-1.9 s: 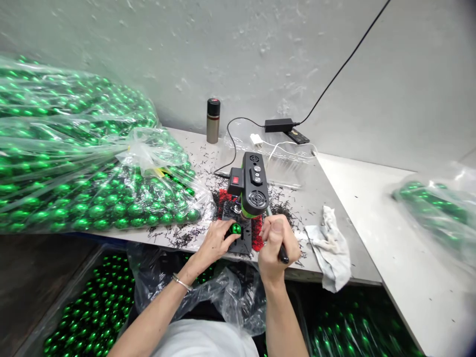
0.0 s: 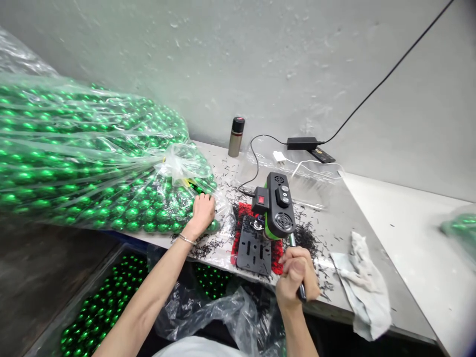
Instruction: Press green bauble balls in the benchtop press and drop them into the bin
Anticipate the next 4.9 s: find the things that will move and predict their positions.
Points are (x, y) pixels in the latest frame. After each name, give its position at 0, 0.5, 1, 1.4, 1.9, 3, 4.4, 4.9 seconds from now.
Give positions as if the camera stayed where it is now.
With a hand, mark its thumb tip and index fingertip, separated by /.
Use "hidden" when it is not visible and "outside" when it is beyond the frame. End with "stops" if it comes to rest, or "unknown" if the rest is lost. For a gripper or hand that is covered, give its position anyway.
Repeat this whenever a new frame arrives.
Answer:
press lever with black grip: (298, 273) (303, 271) (308, 266) (308, 268) (288, 277) (305, 272) (302, 271) (300, 275)
green bauble ball: hidden (238, 230) (252, 245) (255, 246) (257, 245) (243, 261) hidden hidden
left hand: (215, 203)/(218, 204) (238, 228)/(239, 222) (254, 250)/(256, 236) (258, 251)/(257, 240) (260, 250)/(257, 239) (244, 271)/(242, 245) (254, 247)/(254, 234) (258, 249)/(259, 239)
right hand: (296, 260)/(284, 277) (300, 255)/(288, 273) (304, 248)/(291, 264) (301, 251)/(290, 267) (288, 269)/(276, 275) (301, 253)/(290, 269) (298, 255)/(286, 270) (294, 259)/(284, 274)

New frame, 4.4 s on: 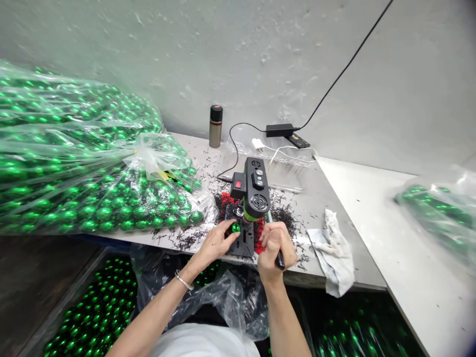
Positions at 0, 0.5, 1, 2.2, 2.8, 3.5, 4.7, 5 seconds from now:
press lever with black grip: (276, 246) (275, 250) (264, 254) (273, 250) (273, 251) (273, 253) (273, 251) (270, 254)
green bauble ball: (236, 228) (243, 230) (242, 229) (199, 294) hidden hidden hidden hidden
green bauble ball: hidden hidden hidden hidden (218, 220) (241, 228) (233, 239) (200, 279)
left hand: (238, 232)/(238, 221) (242, 234)/(242, 224) (241, 235)/(242, 225) (200, 188)/(201, 186) (221, 220)/(223, 211) (244, 233)/(243, 225) (234, 247)/(236, 233) (208, 234)/(207, 216)
right hand: (272, 233)/(262, 247) (269, 237)/(261, 251) (263, 248)/(253, 253) (269, 238)/(260, 254) (270, 238)/(260, 253) (268, 240)/(259, 252) stops

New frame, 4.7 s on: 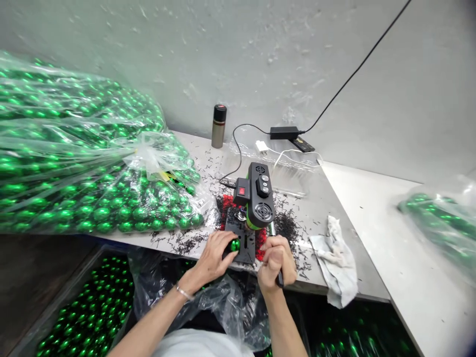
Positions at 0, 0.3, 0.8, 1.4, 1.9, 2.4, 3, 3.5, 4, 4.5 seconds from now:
press lever with black grip: (277, 263) (274, 265) (272, 263) (284, 260) (280, 264) (269, 265) (267, 264) (285, 259) (279, 262) (277, 262)
green bauble ball: (234, 245) (199, 286) hidden hidden hidden hidden hidden hidden hidden hidden
green bauble ball: hidden hidden (195, 189) (230, 231) (243, 235) (245, 235) (244, 235) (239, 238) (187, 285) hidden
left hand: (235, 253)/(238, 238) (208, 238)/(208, 219) (204, 192)/(201, 192) (235, 233)/(233, 225) (243, 239)/(244, 231) (246, 241)/(243, 233) (247, 241)/(244, 232) (243, 245)/(244, 233) (200, 205)/(203, 203) (207, 206)/(209, 201)
right hand: (274, 252)/(263, 264) (271, 253)/(260, 265) (270, 253)/(259, 264) (277, 245)/(268, 261) (274, 248)/(265, 263) (266, 259)/(255, 263) (266, 259)/(255, 262) (279, 247)/(268, 263) (276, 247)/(265, 264) (275, 247)/(264, 264)

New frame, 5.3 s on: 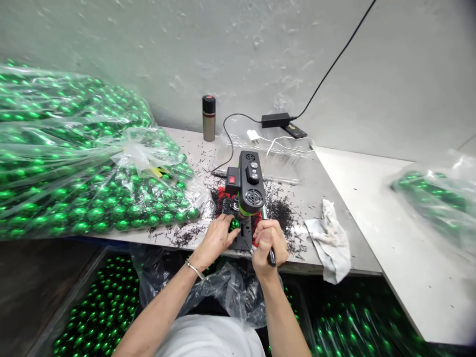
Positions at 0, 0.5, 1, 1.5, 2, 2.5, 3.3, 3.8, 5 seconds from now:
green bauble ball: hidden hidden hidden hidden hidden (191, 198) (237, 223) (237, 222) (191, 277)
left hand: (237, 228)/(236, 220) (241, 229)/(238, 219) (242, 230)/(239, 220) (236, 236)/(235, 223) (189, 190)/(193, 190) (200, 199)/(203, 188) (238, 227)/(238, 218) (240, 230)/(239, 219) (193, 191)/(195, 193)
right hand: (263, 231)/(256, 246) (262, 237)/(254, 247) (260, 242)/(250, 247) (272, 226)/(260, 242) (268, 230)/(257, 246) (266, 232)/(256, 246) (262, 235)/(254, 247) (260, 243)/(249, 247) (268, 229)/(256, 245)

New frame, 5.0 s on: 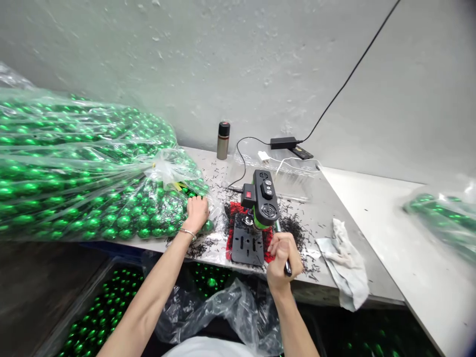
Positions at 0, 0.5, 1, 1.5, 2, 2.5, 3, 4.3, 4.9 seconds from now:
press lever with black grip: (284, 255) (284, 256) (286, 256) (293, 247) (291, 251) (282, 260) (276, 262) (281, 257) (282, 259)
green bauble ball: hidden (228, 226) (231, 229) (238, 230) (247, 239) (250, 240) (250, 241) hidden hidden
left hand: (208, 204)/(210, 206) (227, 222)/(229, 218) (231, 226)/(231, 224) (242, 230)/(239, 225) (249, 242)/(248, 231) (253, 245)/(252, 235) (253, 246)/(253, 234) (208, 198)/(209, 194) (237, 228)/(237, 222)
right hand: (283, 241)/(272, 257) (280, 243)/(271, 258) (282, 242)/(273, 258) (286, 232)/(279, 249) (284, 236)/(278, 253) (278, 250)/(270, 260) (275, 257)/(264, 261) (279, 248)/(269, 260) (279, 248)/(268, 259)

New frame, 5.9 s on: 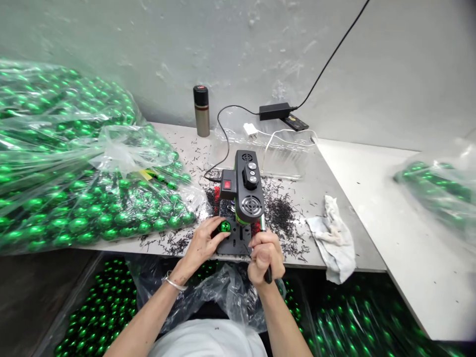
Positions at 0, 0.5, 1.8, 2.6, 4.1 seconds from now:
press lever with black grip: (266, 259) (266, 260) (275, 255) (268, 256) (268, 258)
green bauble ball: (225, 227) (236, 229) (221, 250) hidden hidden
green bauble ball: hidden hidden hidden (181, 184) (237, 228)
left hand: (226, 230)/(227, 220) (238, 232)/(238, 222) (216, 258)/(220, 238) (186, 186)/(185, 184) (239, 232)/(237, 221)
right hand: (262, 250)/(251, 257) (262, 250)/(251, 257) (272, 238)/(260, 256) (266, 243)/(254, 257) (264, 248)/(253, 256)

